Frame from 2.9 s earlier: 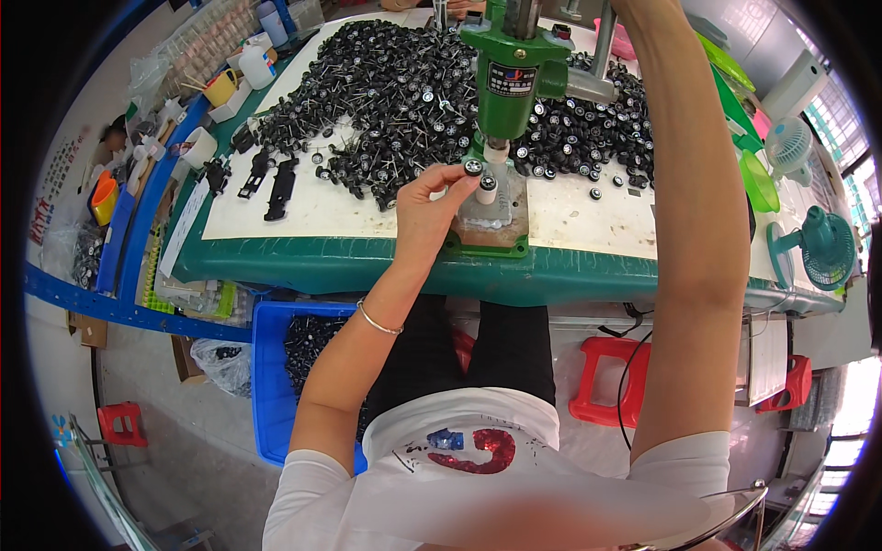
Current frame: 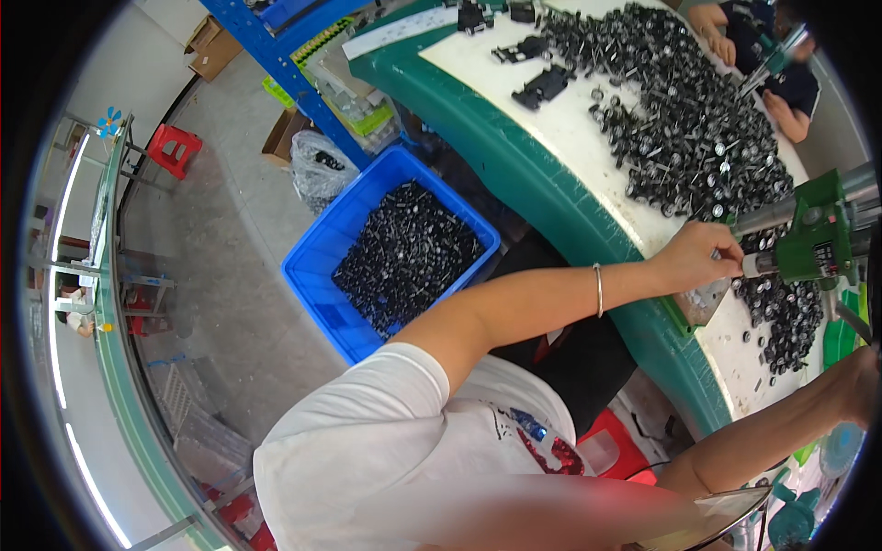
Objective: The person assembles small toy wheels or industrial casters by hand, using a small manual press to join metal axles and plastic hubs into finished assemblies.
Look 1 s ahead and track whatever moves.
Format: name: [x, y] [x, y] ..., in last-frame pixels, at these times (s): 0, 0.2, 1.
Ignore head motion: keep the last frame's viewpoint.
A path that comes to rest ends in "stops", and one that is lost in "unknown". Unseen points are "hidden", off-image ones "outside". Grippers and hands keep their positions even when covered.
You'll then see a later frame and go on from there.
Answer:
metal press lever: hidden [859, 319] [865, 251]

